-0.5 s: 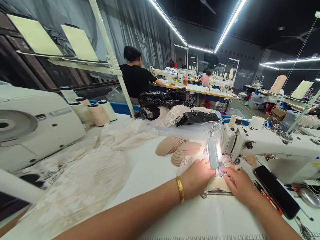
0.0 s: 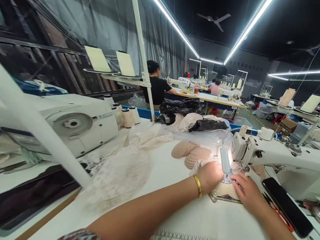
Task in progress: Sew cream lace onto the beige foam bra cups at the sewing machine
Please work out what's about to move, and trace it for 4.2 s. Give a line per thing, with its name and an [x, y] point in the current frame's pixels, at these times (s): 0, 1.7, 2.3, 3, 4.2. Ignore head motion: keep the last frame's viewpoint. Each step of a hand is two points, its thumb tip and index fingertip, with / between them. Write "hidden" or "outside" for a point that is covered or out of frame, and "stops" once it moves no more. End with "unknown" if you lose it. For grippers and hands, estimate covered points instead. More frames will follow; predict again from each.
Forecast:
lace-covered beige bra cup piece: [202, 167] [194, 123] stops
cream lace piece: hidden [135, 138] [154, 168] [178, 239] [207, 208]
red-handled scissors: [278, 213] hidden [272, 203] [240, 211] [281, 222]
left hand: [219, 175]/[218, 178] [137, 119]/[136, 120] [177, 137]/[180, 131] [208, 214]/[214, 183] [197, 193]/[199, 200]

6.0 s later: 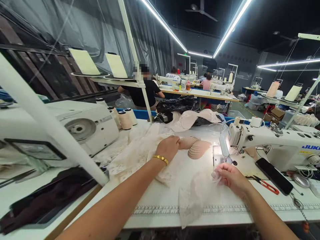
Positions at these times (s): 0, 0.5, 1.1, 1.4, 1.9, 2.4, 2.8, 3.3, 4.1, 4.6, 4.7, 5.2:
cream lace piece: [198, 193] [197, 199] [210, 177] [205, 159] [207, 159] [208, 160] [207, 161] [207, 158] [206, 155] [219, 165] [213, 174] [215, 191]
beige oval foam pad: [184, 142] [204, 181] [212, 168] [211, 165] [221, 168] [223, 169] [223, 169] [223, 168] [221, 163] [221, 167] [216, 173] [217, 190]
left hand: [179, 141]/[179, 144] [208, 180]/[206, 171] [207, 167]/[202, 163] [202, 171]/[200, 175] [215, 171]/[213, 176] [219, 171]/[218, 176] [219, 171]/[219, 177] [219, 171]/[218, 175] [220, 163]/[219, 165] [215, 173]/[221, 170] [220, 192]/[222, 186] [204, 177]/[208, 175]
right hand: [217, 169]/[217, 172] [220, 168]/[218, 174] [226, 165]/[226, 168] [222, 169]/[215, 172] [232, 170]/[223, 172] [234, 173]/[226, 176] [234, 173]/[227, 177] [231, 172]/[225, 171] [231, 168]/[225, 167] [224, 167]/[222, 160] [221, 169]/[222, 160] [233, 200]/[238, 184]

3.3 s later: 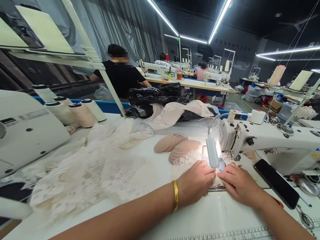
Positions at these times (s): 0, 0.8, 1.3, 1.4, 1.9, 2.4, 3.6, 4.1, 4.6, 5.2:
cream lace piece: [196, 163] [195, 158] [210, 174] [201, 190] [202, 215] [205, 230] [211, 199] [213, 198] [215, 198] [214, 193]
beige oval foam pad: [215, 175] [213, 169] [213, 177] [205, 187] [205, 214] [210, 232] [213, 180] [216, 179] [216, 179] [215, 176]
left hand: [210, 180]/[209, 185] [212, 169]/[210, 171] [204, 185]/[212, 181] [208, 219]/[212, 208] [186, 197]/[192, 193] [198, 222]/[207, 203] [205, 207]/[203, 215] [207, 197]/[208, 202] [206, 193]/[207, 201] [204, 189]/[207, 196]
right hand: [225, 180]/[217, 179] [225, 174]/[218, 173] [216, 177]/[215, 166] [212, 182]/[214, 166] [227, 229]/[234, 200] [232, 215]/[225, 190] [221, 177]/[218, 185] unknown

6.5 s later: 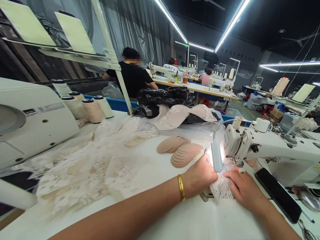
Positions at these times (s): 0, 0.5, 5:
cream lace piece: [220, 183] [220, 181] [210, 160]
beige oval foam pad: [216, 168] [214, 166] [208, 156]

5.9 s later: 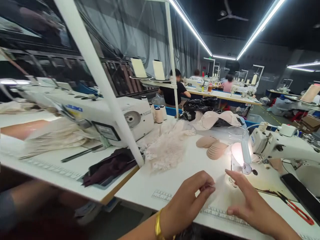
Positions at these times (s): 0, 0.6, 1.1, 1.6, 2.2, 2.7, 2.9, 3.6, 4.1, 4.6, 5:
cream lace piece: [215, 193] [218, 183] [223, 186] [227, 193] [231, 197] [232, 170] [230, 163] [229, 163] [231, 163] [237, 169] [238, 169]
beige oval foam pad: hidden hidden [218, 151] [224, 164] [237, 178] [235, 175] [239, 172] [240, 173] [240, 173] [240, 170] [239, 169]
left hand: [212, 188]/[211, 194] [211, 166]/[202, 178] [220, 147]/[219, 150] [221, 154]/[217, 159] [230, 194]/[229, 187] [228, 184]/[228, 184] [230, 178]/[233, 182] [236, 175]/[233, 182] [237, 174]/[234, 179] [238, 170]/[241, 172] [237, 170]/[239, 171]
right hand: [227, 207]/[226, 174] [237, 196]/[231, 196] [237, 173]/[236, 173] [246, 170]/[241, 171] [247, 185]/[245, 175] [239, 178]/[239, 184] [246, 178]/[239, 180] [250, 180]/[240, 175] [249, 180]/[240, 175] stops

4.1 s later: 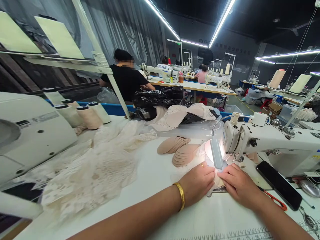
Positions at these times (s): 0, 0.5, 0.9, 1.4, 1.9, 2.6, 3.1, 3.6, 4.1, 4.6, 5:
cream lace piece: [205, 167] [213, 171] [214, 171] [214, 161] [204, 198] [208, 219] [208, 237] [217, 238] [209, 228] [213, 220] [215, 214]
beige oval foam pad: [217, 175] [217, 172] [216, 170] [214, 162] [204, 197] [211, 220] [211, 237] [217, 238] [212, 227] [215, 221] [219, 216]
left hand: [213, 179]/[210, 186] [214, 173]/[218, 173] [214, 172]/[216, 172] [212, 163]/[213, 167] [205, 217]/[214, 212] [211, 221]/[209, 200] [210, 220]/[216, 204] [213, 227]/[216, 213] [208, 226]/[217, 203] [206, 202]/[213, 192] [215, 198]/[218, 196]
right hand: [227, 180]/[217, 178] [227, 178]/[221, 178] [229, 178]/[220, 177] [228, 177]/[220, 177] [219, 201]/[218, 187] [217, 232]/[227, 203] unknown

